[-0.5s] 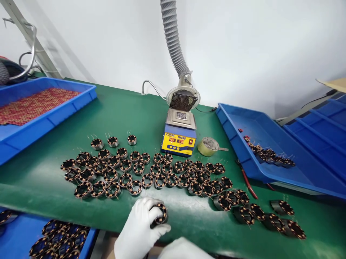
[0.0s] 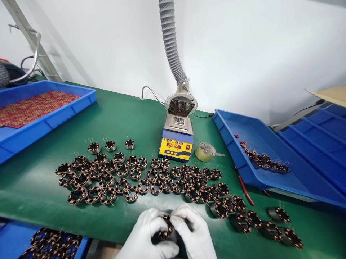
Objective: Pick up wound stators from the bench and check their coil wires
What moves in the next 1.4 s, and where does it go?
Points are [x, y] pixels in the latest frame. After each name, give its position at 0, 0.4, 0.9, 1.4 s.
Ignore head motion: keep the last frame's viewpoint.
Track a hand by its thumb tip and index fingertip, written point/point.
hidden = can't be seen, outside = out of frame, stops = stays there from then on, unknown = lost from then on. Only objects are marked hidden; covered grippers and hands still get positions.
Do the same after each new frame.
black stator with copper windings: [164, 228] [165, 214] [174, 208] [175, 211]
left hand: [172, 244]/[165, 237] [174, 231]/[169, 224] [172, 202]/[174, 202] [171, 210]/[179, 207]
right hand: [170, 214]/[172, 225] [186, 208]/[175, 200] [178, 209]/[169, 195] [179, 212]/[167, 194]

